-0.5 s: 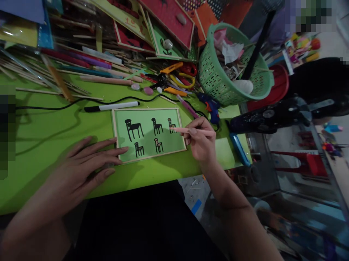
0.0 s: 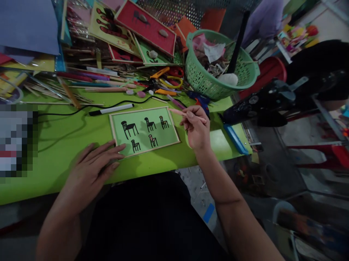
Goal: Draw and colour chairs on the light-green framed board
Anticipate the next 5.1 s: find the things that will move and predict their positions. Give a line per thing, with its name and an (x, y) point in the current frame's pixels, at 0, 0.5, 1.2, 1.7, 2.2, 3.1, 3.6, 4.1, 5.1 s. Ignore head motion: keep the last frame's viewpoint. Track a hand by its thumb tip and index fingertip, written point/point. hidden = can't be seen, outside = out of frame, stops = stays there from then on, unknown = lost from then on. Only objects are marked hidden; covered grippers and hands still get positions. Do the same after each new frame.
peach-pink marker: (188, 116) (181, 133) (163, 162) (161, 170) (103, 92) (92, 92) stops
white marker with black tip: (117, 109) (117, 109) (117, 109) (117, 109) (117, 109) (113, 96) (167, 124) (197, 110) (179, 124)
black marker cap: (95, 113) (95, 113) (95, 113) (95, 113) (94, 110) (92, 104) (144, 130) (131, 120) (137, 130)
light-green framed board with chair drawings: (145, 131) (145, 131) (145, 131) (145, 131) (145, 131) (142, 129) (136, 126) (136, 126) (139, 130)
left hand: (117, 163)/(123, 159) (121, 156)/(127, 151) (147, 173)/(147, 168) (149, 186)/(153, 172) (97, 106)/(100, 106) (95, 106)/(95, 106) (143, 131)/(144, 135) (131, 119)/(131, 126) (138, 129)/(142, 132)
right hand: (186, 110)/(186, 114) (187, 130)/(185, 132) (177, 167)/(175, 164) (172, 166)/(174, 171) (185, 130)/(185, 119) (169, 130)/(167, 122) (155, 118)/(148, 125) (192, 100)/(190, 109) (169, 122)/(172, 123)

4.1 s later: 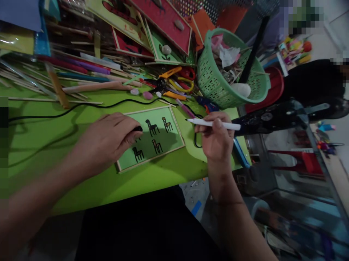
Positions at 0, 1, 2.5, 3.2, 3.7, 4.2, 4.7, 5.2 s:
white marker with black tip: (214, 125) (189, 135) (189, 138) (191, 141) (193, 137) stops
black marker cap: (138, 129) (142, 139) (148, 144) stops
left hand: (139, 130)/(136, 134) (144, 139)/(146, 140) (148, 146)/(151, 146) stops
right hand: (215, 117)/(207, 123) (181, 134)/(183, 134) (178, 137)/(182, 139) (179, 141)/(184, 143) (182, 136)/(186, 138) stops

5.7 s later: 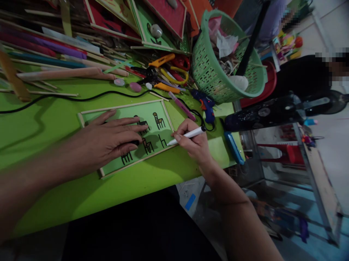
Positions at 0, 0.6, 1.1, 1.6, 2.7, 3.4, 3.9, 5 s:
right hand: (173, 135)/(179, 139) (179, 129)/(183, 133) (172, 132)/(178, 134) (173, 130)/(179, 132) (171, 130)/(176, 132) (171, 133)/(178, 136) (172, 136)/(177, 138) (173, 136)/(178, 139)

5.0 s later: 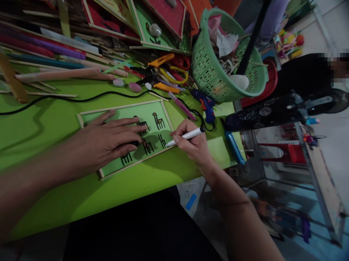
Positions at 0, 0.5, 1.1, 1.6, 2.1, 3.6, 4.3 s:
white marker with black tip: (185, 137) (186, 133) (185, 133) (185, 133) (187, 132) (187, 135) (189, 131)
right hand: (172, 136)/(178, 139) (174, 131)/(179, 134) (173, 132)/(178, 135) (173, 132)/(179, 135) (175, 131)/(181, 134) (174, 134)/(181, 138) (177, 131)/(176, 128)

